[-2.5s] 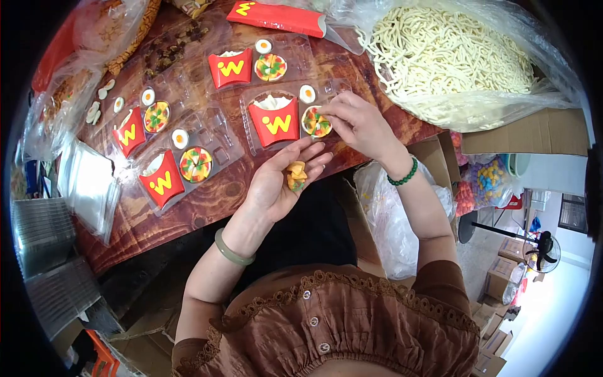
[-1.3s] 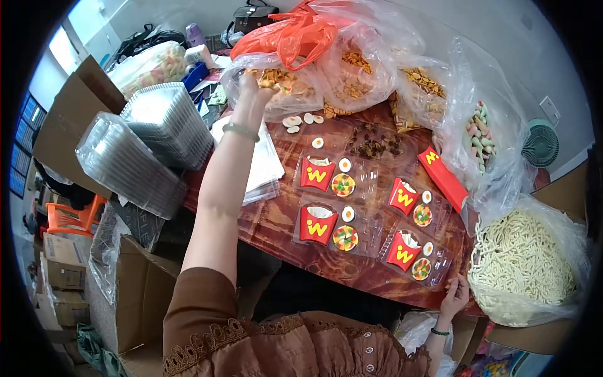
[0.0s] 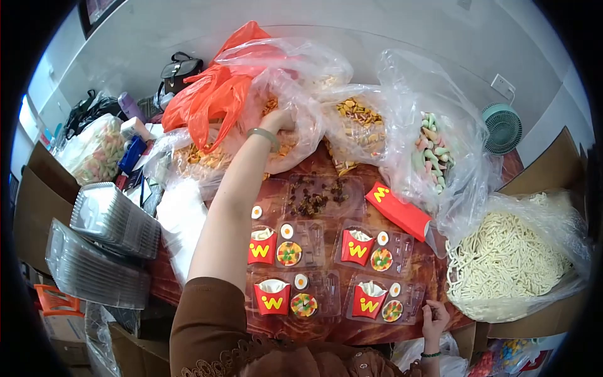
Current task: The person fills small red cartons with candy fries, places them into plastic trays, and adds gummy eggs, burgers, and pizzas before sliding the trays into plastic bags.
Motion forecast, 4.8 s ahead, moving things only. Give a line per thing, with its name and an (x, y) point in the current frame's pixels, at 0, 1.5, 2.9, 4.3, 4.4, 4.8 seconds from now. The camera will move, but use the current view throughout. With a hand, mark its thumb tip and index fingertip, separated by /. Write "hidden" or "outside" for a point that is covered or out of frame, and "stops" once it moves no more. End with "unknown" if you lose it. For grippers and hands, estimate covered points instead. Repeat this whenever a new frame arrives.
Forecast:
handful of gummy burgers: hidden (293, 280) (275, 293) (300, 338) (298, 336) (302, 332)
pair of gummy burgers: hidden (314, 275) (298, 228) stops
left hand: (292, 125)/(295, 124) (288, 258)/(302, 251) (276, 275)/(292, 268) (297, 315)/(313, 318) (294, 314)/(310, 317) (291, 307)/(317, 310)
right hand: (427, 308)/(428, 304) (323, 283)/(320, 270) (297, 227)/(306, 219) (314, 282)/(321, 275) (314, 282)/(318, 275) (315, 294)/(313, 288)

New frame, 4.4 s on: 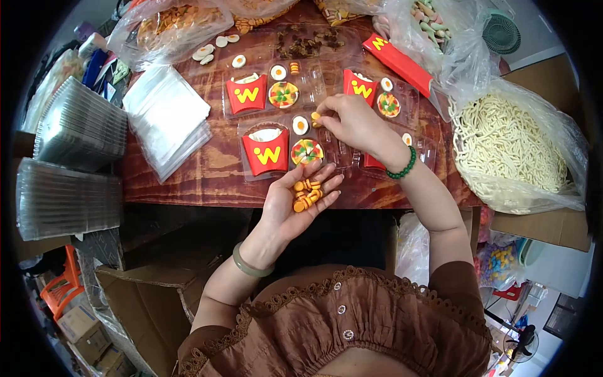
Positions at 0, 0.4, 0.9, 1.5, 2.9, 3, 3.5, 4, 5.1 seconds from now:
handful of gummy burgers: (307, 194) (313, 184) (346, 172) (367, 152) (368, 185) (368, 185) (369, 185) (282, 65) hidden
pair of gummy burgers: hidden hidden (343, 154) (399, 87) stops
left hand: (298, 163)/(320, 163) (295, 148)/(329, 149) (338, 129)/(366, 132) (373, 120)/(390, 126) (384, 158)/(397, 161) (384, 158)/(398, 161) (383, 157)/(398, 161) (273, 42)/(286, 39) outside
right hand: (319, 120)/(322, 113) (325, 129)/(320, 122) (356, 160)/(351, 148) (404, 86)/(409, 85) (423, 139)/(425, 135) (422, 138)/(424, 133) (424, 143)/(427, 137) (453, 146)/(454, 140) (456, 177)/(458, 170)

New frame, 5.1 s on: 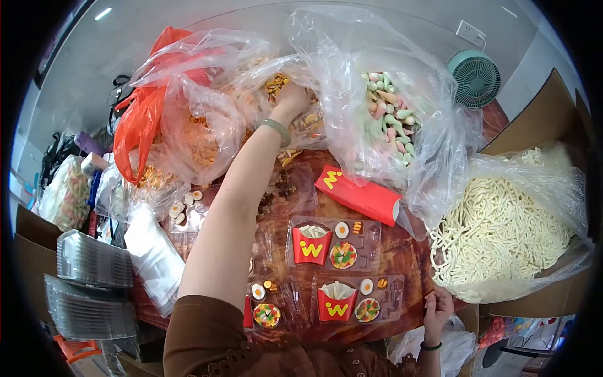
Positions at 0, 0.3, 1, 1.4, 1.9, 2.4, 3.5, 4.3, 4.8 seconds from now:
handful of gummy hot dogs: hidden hidden (271, 134) (305, 322) (331, 345) (313, 344) (322, 345) (309, 345) (273, 345)
gummy hot dog: hidden hidden hidden (316, 320) (381, 291) (359, 242) stops
gummy hot dog: hidden hidden hidden hidden hidden hidden hidden (319, 334) (279, 329)
left hand: (312, 93)/(302, 86) (272, 76)/(278, 75) (263, 115)/(279, 110) (304, 305)/(324, 303) (337, 333)/(355, 329) (317, 332)/(335, 325) (328, 329)/(347, 328) (307, 326)/(327, 324) (266, 325)/(284, 321)
right hand: (432, 297)/(434, 289) (430, 297)/(431, 291) (431, 302)/(432, 298) (331, 323)/(327, 315) (379, 296)/(384, 290) (360, 240)/(364, 238) (393, 303)/(395, 297) (324, 345)/(321, 337) (279, 327)/(282, 322)

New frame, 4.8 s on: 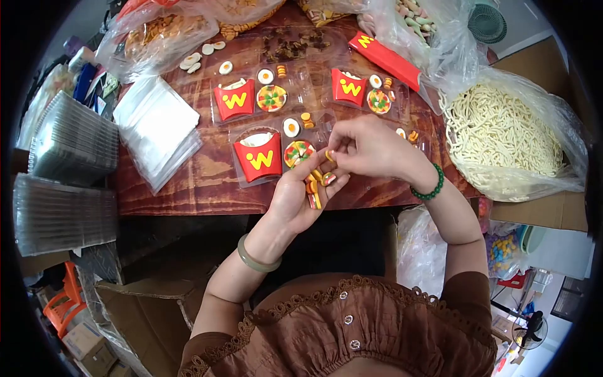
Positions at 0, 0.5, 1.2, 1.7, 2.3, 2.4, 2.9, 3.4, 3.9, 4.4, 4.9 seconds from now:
handful of gummy hot dogs: (317, 187) (290, 190) (288, 185) (301, 203) (303, 179) (316, 160) hidden hidden hidden hidden hidden
gummy hot dog: (330, 156) (286, 80) stops
gummy hot dog: hidden hidden (298, 178) (311, 136) stops
handful of brown cola gummies: hidden hidden hidden hidden hidden hidden hidden (301, 42) (307, 36) (296, 27) (292, 49)
left hand: (313, 153)/(333, 149) (286, 157)/(308, 149) (279, 153)/(304, 141) (300, 170)/(321, 163) (292, 145)/(314, 144) (302, 132)/(326, 134) outside (274, 50)/(278, 31) (297, 37)/(300, 29) (294, 11)/(308, 15) (284, 35)/(297, 28)
right hand: (334, 149)/(336, 144) (287, 78)/(291, 75) (310, 182)/(303, 174) (313, 135)/(316, 130) (323, 196)/(315, 179) (334, 179)/(328, 167) (411, 117)/(412, 99) (324, 47)/(322, 25) (309, 49)/(305, 34) (303, 30)/(296, 19) (322, 24)/(320, 20)

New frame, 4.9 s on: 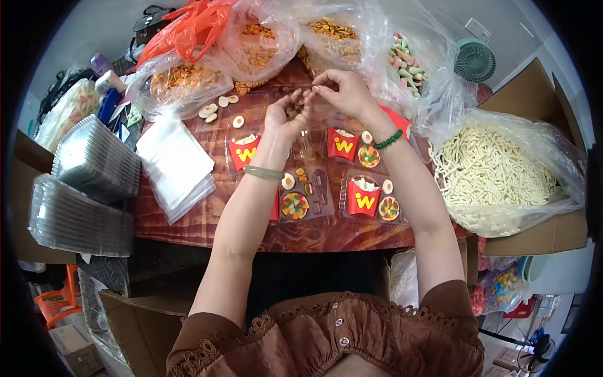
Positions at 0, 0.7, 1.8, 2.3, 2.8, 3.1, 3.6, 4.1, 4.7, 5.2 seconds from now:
handful of brown cola gummies: (294, 110) (275, 186) (286, 243) (285, 242) (298, 240) (299, 234) (286, 217) (280, 218) (283, 214) (297, 209)
left hand: (287, 97)/(298, 91) (274, 165)/(283, 155) (279, 223)/(295, 218) (277, 221)/(295, 214) (290, 216)/(309, 212) (292, 208)/(312, 207) (285, 193)/(302, 188) (279, 196)/(295, 190) (281, 193)/(296, 186) (282, 184)/(306, 179)
right hand: (317, 91)/(316, 87) (320, 152)/(321, 149) (314, 203)/(315, 196) (316, 204)/(313, 200) (316, 237)/(310, 227) (320, 231)/(314, 225) (303, 155)/(303, 148) (298, 155)/(300, 150) (296, 149)/(298, 145) (308, 202)/(304, 194)

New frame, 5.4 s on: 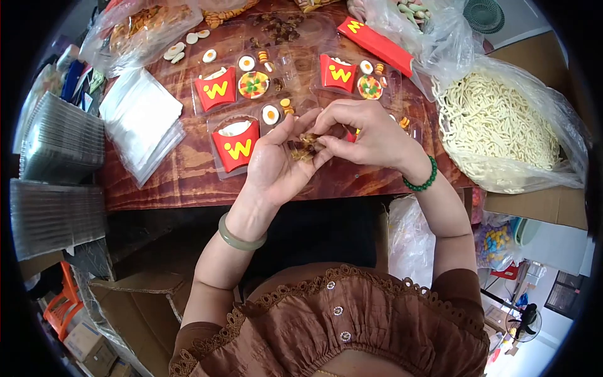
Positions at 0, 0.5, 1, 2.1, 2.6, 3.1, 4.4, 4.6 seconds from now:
handful of brown cola gummies: (303, 148) (354, 170) (366, 178) (363, 174) (370, 179) (370, 165) (258, 57) (264, 31)
brown cola gummy: (312, 138) (402, 137) (413, 159) (409, 155) hidden hidden (410, 159) (410, 159)
brown cola gummy: hidden hidden hidden hidden hidden (383, 167) (391, 97) (392, 99)
left hand: (287, 114)/(319, 111) (360, 136)/(384, 140) (379, 151)/(391, 153) (376, 147)/(390, 150) (376, 142)/(398, 146) (377, 129)/(398, 133) (270, 35)/(282, 33) (261, 11)/(267, 11)
right hand: (325, 143)/(323, 134) (411, 146)/(414, 138) (418, 165)/(419, 159) (413, 162)/(414, 156) (387, 189)/(385, 178) (385, 178)/(387, 167) (394, 100)/(393, 94) (397, 100)/(394, 96)

